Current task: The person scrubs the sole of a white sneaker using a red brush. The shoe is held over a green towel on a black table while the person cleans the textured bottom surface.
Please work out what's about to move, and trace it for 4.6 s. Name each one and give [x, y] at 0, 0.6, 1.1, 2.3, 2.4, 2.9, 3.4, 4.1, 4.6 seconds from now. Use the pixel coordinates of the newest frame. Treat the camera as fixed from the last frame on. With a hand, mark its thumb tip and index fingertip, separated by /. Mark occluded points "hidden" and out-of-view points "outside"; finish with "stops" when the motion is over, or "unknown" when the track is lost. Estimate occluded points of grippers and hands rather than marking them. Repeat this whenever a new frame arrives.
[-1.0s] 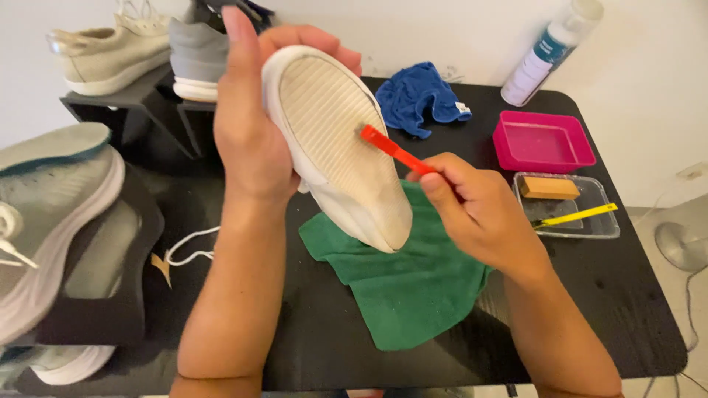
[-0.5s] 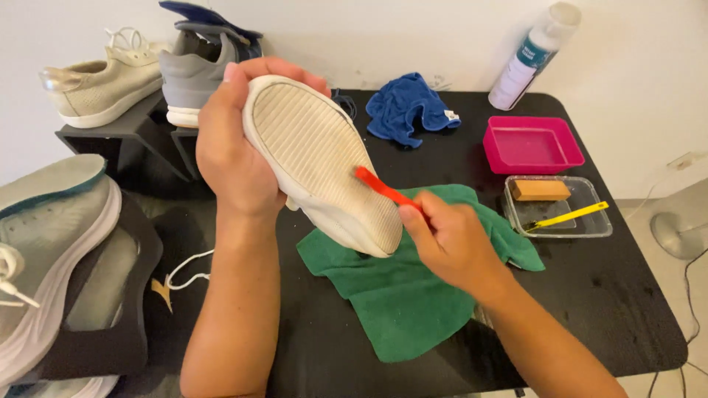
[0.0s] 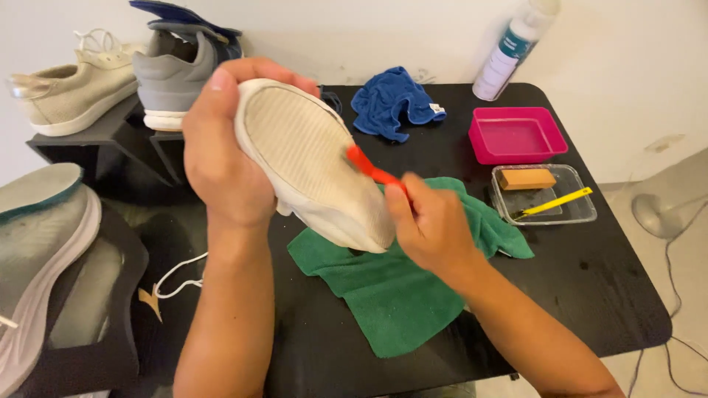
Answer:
white sneaker with ribbed sole: [312, 164] [304, 162] [293, 159] [290, 165] [281, 160] [282, 156] [277, 155] [292, 153] [295, 152]
red brush: [378, 175] [394, 218] [385, 212] [367, 205] [356, 187] [359, 197] [324, 201] [332, 192] [348, 194]
left hand: [220, 83]/[287, 83] [215, 76]/[273, 79] [206, 68]/[260, 74] [197, 84]/[280, 88] [188, 80]/[263, 81] [190, 76]/[271, 76] [186, 75]/[267, 78] [205, 82]/[287, 86] [210, 80]/[297, 83]
right hand: [393, 190]/[416, 213] [401, 227]/[422, 260] [388, 217]/[415, 247] [368, 213]/[402, 244] [361, 196]/[396, 227] [370, 203]/[398, 239] [346, 219]/[349, 243] [352, 217]/[376, 242] [365, 214]/[391, 244]

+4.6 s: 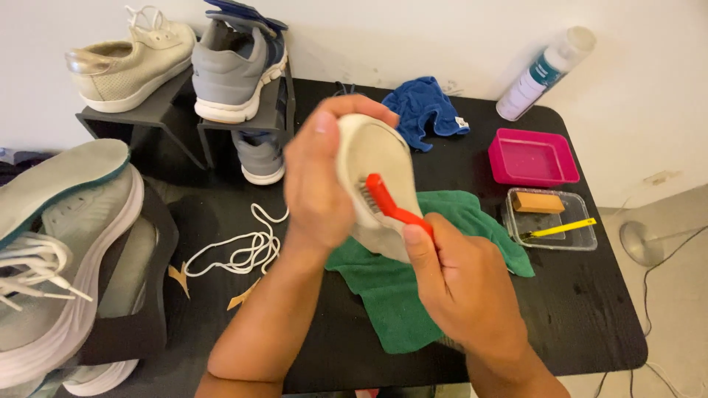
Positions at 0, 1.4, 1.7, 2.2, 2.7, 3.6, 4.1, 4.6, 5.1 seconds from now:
white sneaker with ribbed sole: [378, 182] [381, 172] [381, 178] [383, 182] [381, 179] [367, 176] [356, 176] [353, 175] [351, 173]
red brush: [396, 211] [376, 181] [385, 204] [374, 191] [370, 192] [378, 213] [384, 227] [393, 243] [388, 238]
left hand: [322, 117]/[383, 118] [323, 107]/[382, 111] [325, 110]/[382, 113] [328, 113]/[388, 121] [328, 112]/[386, 120] [312, 101]/[369, 111] [305, 96]/[362, 110] [297, 91]/[354, 103] [294, 90]/[351, 102]
right hand: [413, 233]/[428, 260] [406, 224]/[397, 185] [411, 246]/[402, 210] [402, 231]/[390, 193] [410, 228]/[385, 199] [413, 233]/[381, 211] [415, 238]/[385, 226] [416, 249]/[393, 239] [404, 248]/[389, 237]

